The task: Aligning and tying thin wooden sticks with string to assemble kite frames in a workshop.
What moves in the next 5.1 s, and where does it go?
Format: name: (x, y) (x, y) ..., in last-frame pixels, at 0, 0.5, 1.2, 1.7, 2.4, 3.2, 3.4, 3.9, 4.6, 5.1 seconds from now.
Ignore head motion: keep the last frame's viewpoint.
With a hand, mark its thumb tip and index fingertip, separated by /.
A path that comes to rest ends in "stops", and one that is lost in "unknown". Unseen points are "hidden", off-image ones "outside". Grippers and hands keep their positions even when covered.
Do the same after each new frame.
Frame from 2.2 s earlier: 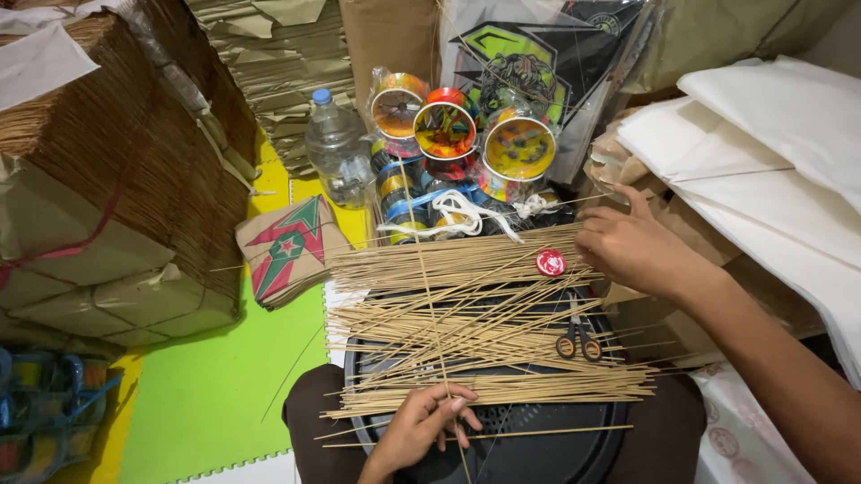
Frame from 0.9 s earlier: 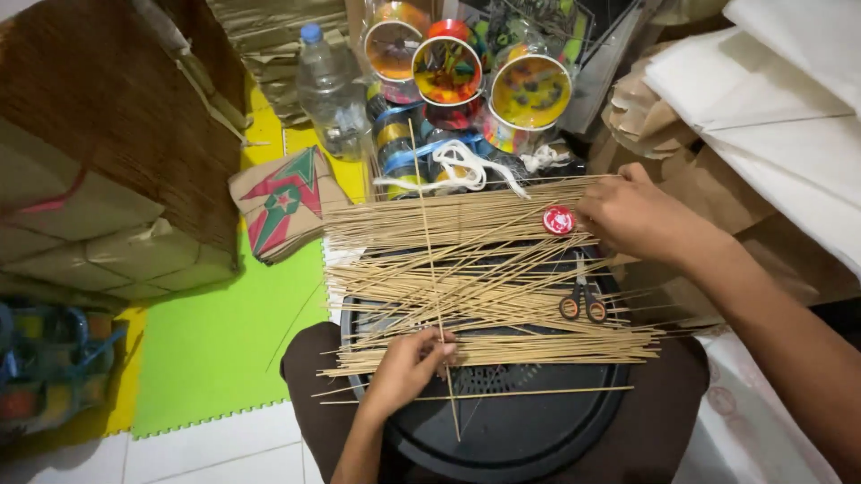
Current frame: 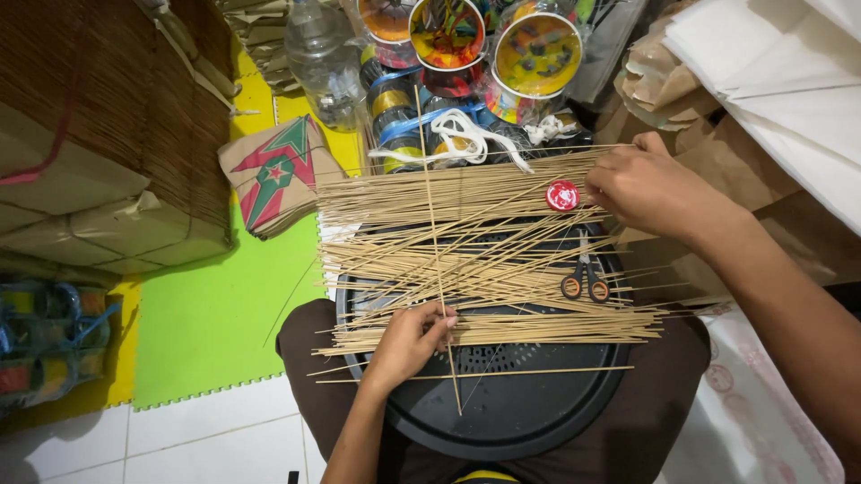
cross-shaped bamboo stick kite frame: (436, 242) (435, 241) (440, 249) (445, 253) (481, 268) (483, 270) (483, 267) (476, 269) (476, 265) (478, 261)
left hand: (454, 320)/(457, 322) (458, 316)/(457, 330) (460, 322)/(460, 334) (465, 325)/(465, 335) (491, 341)/(488, 353) (493, 345)/(492, 354) (493, 341)/(495, 353) (441, 248)/(443, 237) (470, 192)/(470, 185) (468, 190)/(469, 184)
right hand: (595, 197)/(611, 206) (599, 194)/(602, 194) (574, 188)/(577, 187) (552, 182)/(559, 178) (477, 200)/(480, 191) (484, 209)/(480, 194) (478, 206)/(471, 204) (469, 205)/(463, 199) (473, 205)/(467, 197) (475, 186)/(473, 181)

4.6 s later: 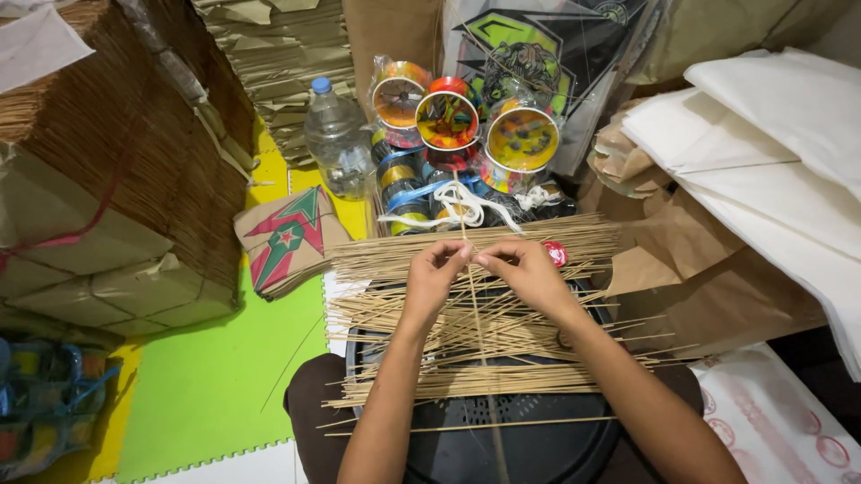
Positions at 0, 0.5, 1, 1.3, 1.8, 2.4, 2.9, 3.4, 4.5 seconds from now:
left hand: (470, 252)/(470, 246) (469, 250)/(469, 245) (464, 249)/(465, 242) (468, 253)/(466, 242) (467, 253)/(465, 244) (468, 254)/(468, 245) (469, 252)/(470, 245) (468, 252)/(469, 245) (451, 246)/(449, 238)
right hand: (474, 262)/(468, 255) (475, 246)/(473, 242) (472, 250)/(471, 244) (467, 256)/(466, 247) (469, 252)/(467, 248) (473, 248)/(466, 246) (472, 249)/(468, 252) (470, 252)/(466, 254) (474, 232)/(473, 231)

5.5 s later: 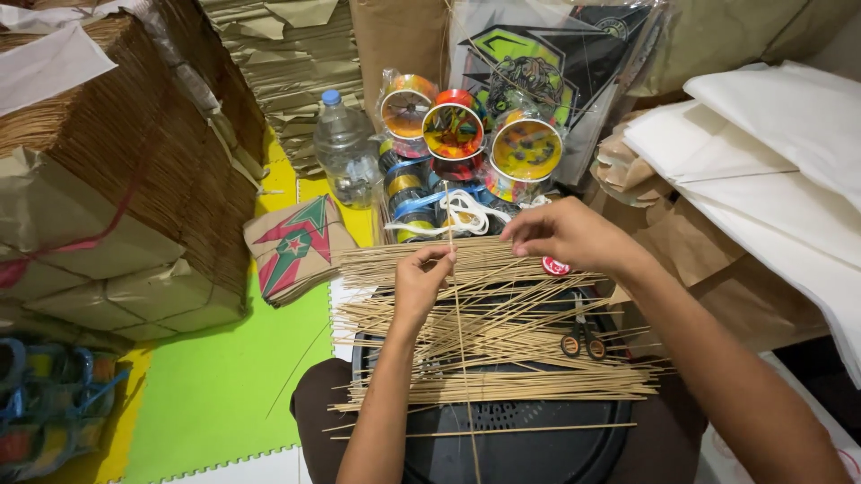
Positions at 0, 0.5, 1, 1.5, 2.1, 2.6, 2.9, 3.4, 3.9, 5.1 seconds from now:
cross-shaped bamboo stick kite frame: (459, 319) (460, 322) (483, 324) (489, 327) (491, 326) (491, 326) (492, 326) (492, 326) (488, 326) (440, 319)
left hand: (454, 258)/(453, 248) (455, 263)/(455, 254) (479, 273)/(478, 263) (484, 278)/(483, 266) (488, 280)/(486, 264) (487, 280)/(485, 264) (487, 279)/(486, 265) (484, 280)/(484, 266) (482, 279)/(482, 262) (427, 272)/(425, 254)
right hand: (516, 257)/(499, 239) (523, 256)/(521, 269) (493, 258)/(492, 264) (485, 268)/(483, 261) (485, 269)/(483, 261) (486, 270)/(481, 259) (484, 271)/(480, 263) (484, 271)/(477, 263) (489, 267)/(483, 261) (592, 269)/(570, 261)

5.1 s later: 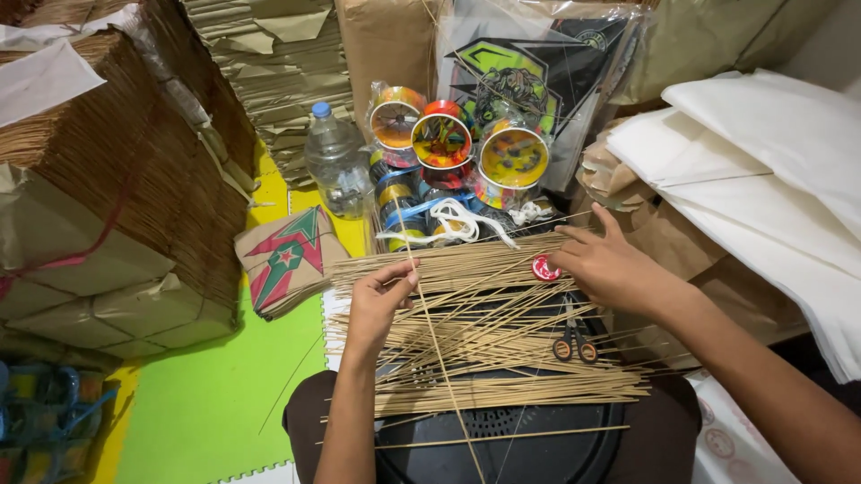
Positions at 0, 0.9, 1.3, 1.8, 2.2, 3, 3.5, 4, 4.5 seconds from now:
left hand: (416, 279)/(415, 261) (430, 276)/(428, 275) (508, 268)/(515, 244) (538, 270)/(548, 269) (540, 282)/(553, 282) (549, 288)/(559, 289) (553, 292)/(560, 295) (556, 294)/(559, 300) (555, 299)/(556, 305)
right hand: (579, 272)/(558, 264) (564, 284)/(551, 282) (556, 287)/(543, 281) (561, 300)/(549, 291) (560, 306)/(554, 302) (575, 303)/(569, 293) stops

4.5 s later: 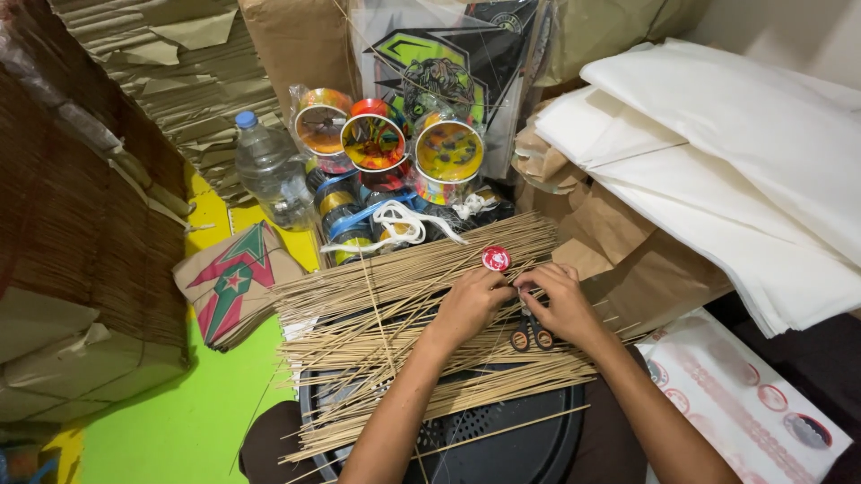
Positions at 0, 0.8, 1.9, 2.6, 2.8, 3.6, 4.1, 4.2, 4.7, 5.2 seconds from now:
right hand: (522, 296)/(516, 284) (523, 299)/(517, 284) (522, 303)/(522, 280) (514, 324)/(512, 309) (523, 319)/(525, 298) (517, 307)/(517, 300) (521, 306)/(517, 304) (521, 303)/(518, 303) (524, 297)/(521, 292) (522, 306)/(517, 301)

